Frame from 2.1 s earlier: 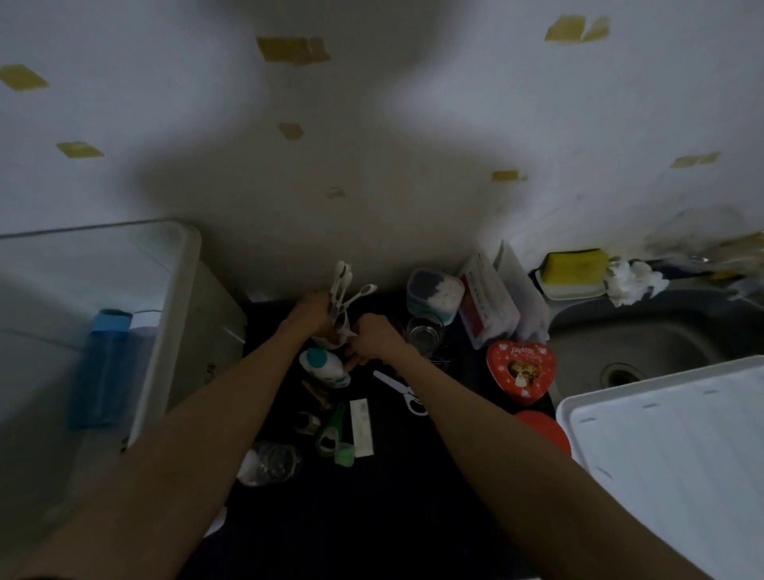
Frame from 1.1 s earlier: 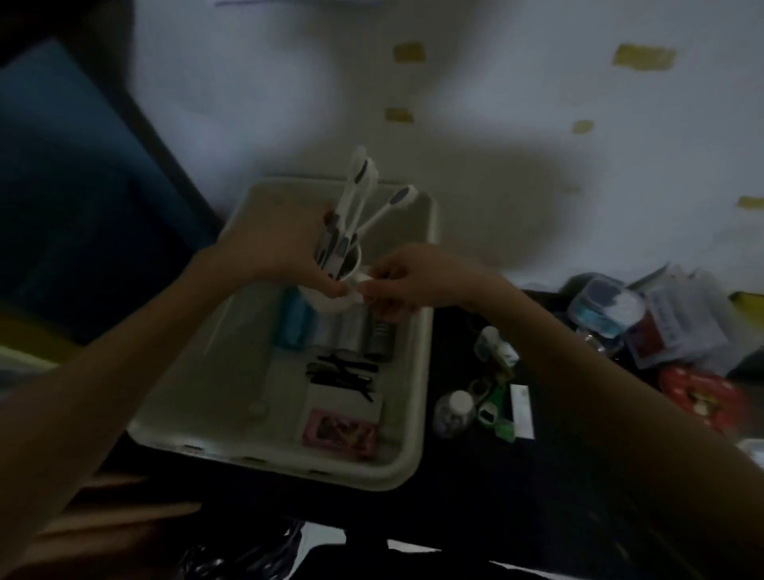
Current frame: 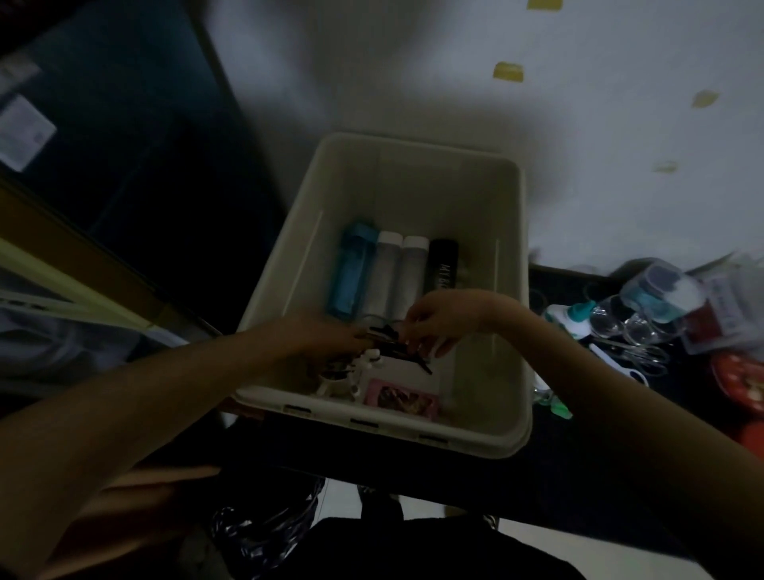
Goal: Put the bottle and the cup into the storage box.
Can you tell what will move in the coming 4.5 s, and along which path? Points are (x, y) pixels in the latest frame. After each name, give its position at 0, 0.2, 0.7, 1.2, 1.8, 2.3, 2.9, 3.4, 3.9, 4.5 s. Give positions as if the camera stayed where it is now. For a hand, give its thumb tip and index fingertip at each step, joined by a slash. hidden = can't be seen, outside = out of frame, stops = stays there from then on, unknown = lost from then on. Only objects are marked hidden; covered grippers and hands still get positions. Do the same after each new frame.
white mug with toothbrushes: (351, 357) (339, 371) stops
clear drinking glass: (609, 319) (609, 319) (609, 319) (609, 319) (620, 323) (641, 310) (582, 195) (390, 305) (393, 364) (381, 380)
clear drinking glass: (642, 330) (642, 330) (642, 330) (642, 330) (644, 329) (670, 317) (678, 198) (440, 311) (440, 384) (427, 400)
right hand: (400, 330)/(404, 341) (406, 325)/(408, 335) (437, 311)/(440, 320) (691, 303)/(690, 297) (651, 335)/(673, 299) (680, 327)/(697, 287) (687, 233)/(707, 150) (437, 324)/(432, 279) (429, 399)/(427, 354) (412, 409)/(421, 395)

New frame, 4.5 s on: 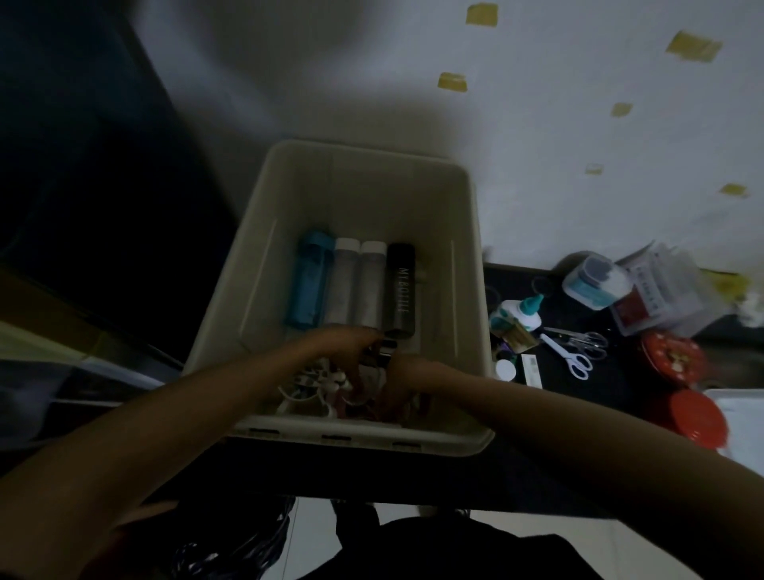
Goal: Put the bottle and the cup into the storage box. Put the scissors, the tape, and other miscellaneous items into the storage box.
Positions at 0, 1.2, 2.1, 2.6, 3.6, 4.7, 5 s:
small light green case: (520, 396) (520, 396) (520, 396) hidden hidden (517, 418) (528, 418)
flat white rectangular pack: (531, 371) (531, 371) (531, 371) (548, 381) (545, 407) (521, 425) (527, 411)
green bottle opener: (510, 377) (510, 377) (510, 377) (510, 377) (510, 377) (545, 399) (549, 415)
left hand: (365, 388)/(377, 346) (379, 308)/(382, 303) (558, 422)/(546, 403) (530, 428)/(527, 397) (550, 413)/(541, 408) (517, 419)/(513, 421) (529, 413)/(525, 416)
right hand: (383, 415)/(390, 400) (422, 342)/(415, 320) (555, 405)/(538, 376) (560, 409)/(543, 385) (561, 413)/(548, 408) (555, 404)/(552, 404) (555, 422)/(556, 428)

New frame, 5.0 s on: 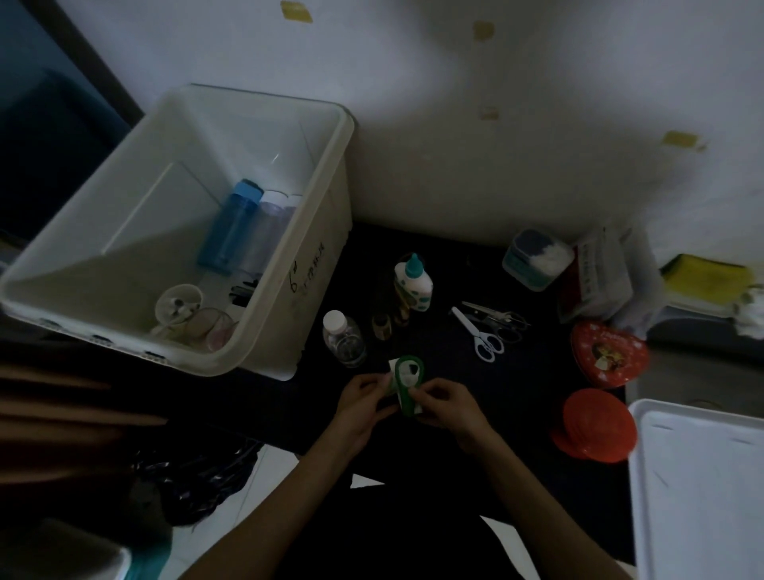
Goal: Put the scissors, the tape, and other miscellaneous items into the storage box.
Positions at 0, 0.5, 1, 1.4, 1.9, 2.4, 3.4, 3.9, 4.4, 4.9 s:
small light green case: (392, 385) (405, 387) (407, 375) (410, 324) (302, 238) (159, 196) (229, 303) (238, 314) stops
flat white rectangular pack: (395, 378) (399, 396) (402, 377) (385, 323) (275, 253) (163, 182) hidden hidden hidden hidden
green bottle opener: (408, 384) (410, 399) (417, 386) (430, 329) (317, 241) (177, 202) (243, 308) (251, 319) stops
left hand: (388, 378)/(388, 382) (398, 384)/(398, 381) (406, 365)/(394, 349) (406, 312)/(409, 306) (292, 221)/(299, 217) (154, 181)/(175, 173) (216, 285)/(230, 286) (227, 297)/(240, 294) (222, 284)/(228, 284) (219, 286)/(226, 282)
right hand: (409, 391)/(413, 398) (409, 409)/(418, 388) (404, 396)/(413, 372) (431, 345)/(429, 315) (330, 260)/(326, 215) (170, 185)/(183, 188) (229, 297)/(253, 286) (264, 294)/(280, 292) (274, 303)/(288, 296) (276, 294)/(283, 290)

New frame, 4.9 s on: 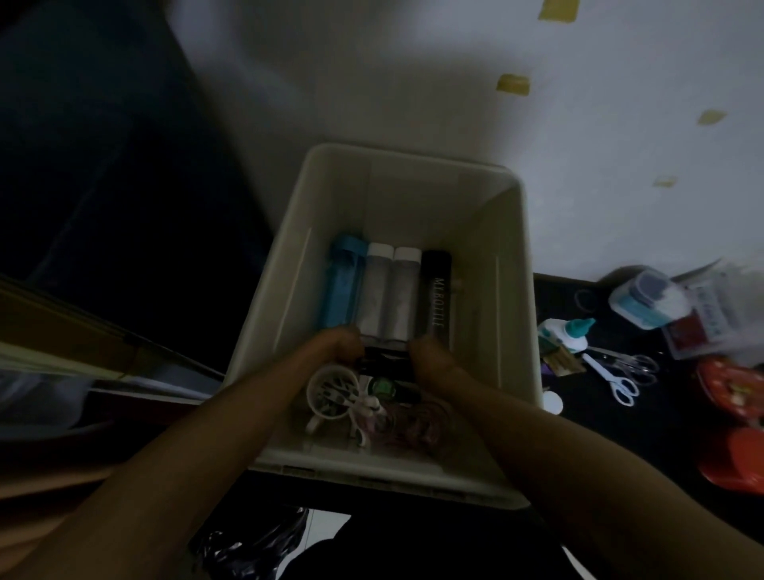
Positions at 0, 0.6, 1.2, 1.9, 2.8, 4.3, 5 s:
white glue bottle with teal nozzle: (565, 335) (565, 335) (565, 335) (568, 337) (616, 224) (332, 344) (331, 344)
gold packet with purple band: (560, 361) hidden hidden hidden (531, 240) (317, 315) (448, 370)
left hand: (357, 359)/(352, 351) (433, 302)/(441, 299) (608, 416)/(602, 376) (570, 358)/(567, 369) (554, 220)/(552, 196) (314, 304)/(312, 292) (451, 354)/(439, 363)
right hand: (419, 362)/(417, 353) (510, 320)/(500, 309) (633, 395)/(634, 384) (571, 353)/(572, 326) (637, 216)/(629, 184) (358, 353)/(347, 317) (485, 311)/(479, 302)

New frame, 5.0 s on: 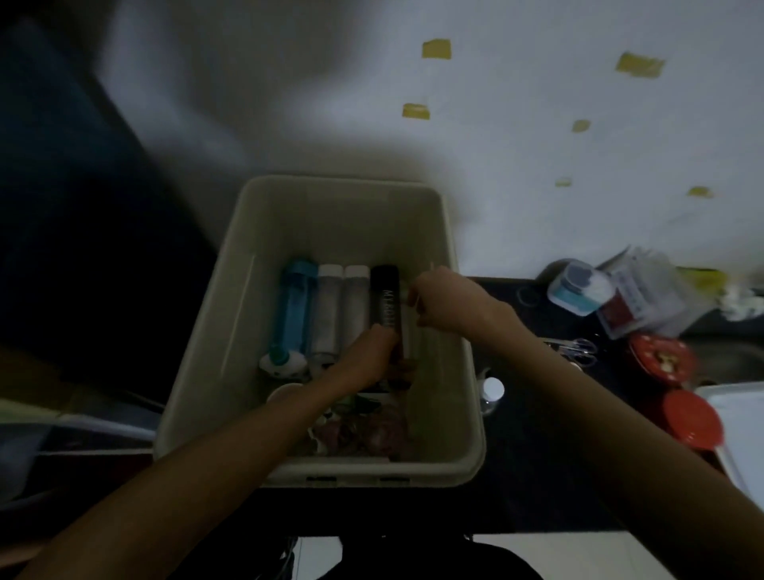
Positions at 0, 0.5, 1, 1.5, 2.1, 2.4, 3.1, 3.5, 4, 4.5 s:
gold packet with purple band: (400, 373) (404, 372) (410, 381) (412, 394) (411, 398) (409, 382) (401, 375) stops
small amber bottle with dark cap: (491, 377) (491, 377) (491, 377) (491, 377) (491, 377) (491, 377) (491, 377) (495, 376) (500, 376) (562, 298)
clear plastic bottle with white cap: (489, 396) (489, 396) (489, 396) (489, 396) (489, 396) (489, 396) (489, 396) (489, 396) (515, 372) (555, 334)
left hand: (401, 357)/(390, 367) (407, 370)/(406, 364) (412, 367)/(419, 370) (416, 375)/(422, 375) (413, 389)/(414, 372) (412, 368)/(415, 362) (392, 362)/(395, 338) (533, 404)/(536, 366) (500, 394)/(499, 392) (572, 347)/(547, 293)
right hand: (420, 309)/(415, 303) (417, 310)/(412, 306) (412, 310)/(409, 304) (416, 307)/(413, 300) (418, 306)/(415, 302) (418, 308)/(417, 304) (474, 289)/(468, 282) (513, 386)/(506, 364) (503, 389)/(497, 371) (573, 297)/(573, 273)

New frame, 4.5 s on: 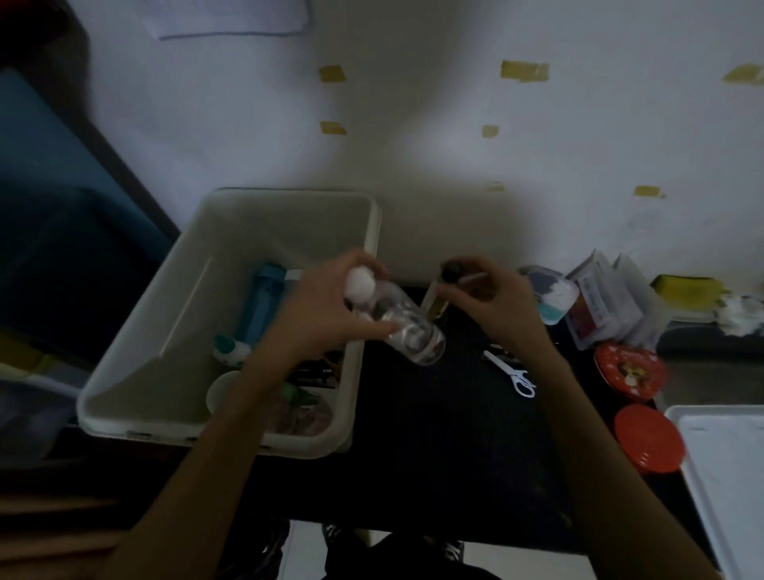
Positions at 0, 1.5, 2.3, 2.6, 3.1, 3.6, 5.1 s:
clear plastic bottle with white cap: (399, 319) (232, 291) (272, 274) (272, 280) (273, 296) (270, 292) (241, 238)
left hand: (401, 329)/(386, 280) (233, 294)/(225, 257) (234, 267)/(229, 250) (221, 287)/(230, 282) (222, 291)/(229, 289) (224, 294)/(229, 291) (248, 260)/(249, 255)
right hand: (442, 289)/(448, 267) (326, 334)/(334, 326) (245, 291)/(268, 271) (248, 271)/(271, 288) (251, 286)/(279, 287) (253, 289)/(279, 292) (281, 259)/(287, 256)

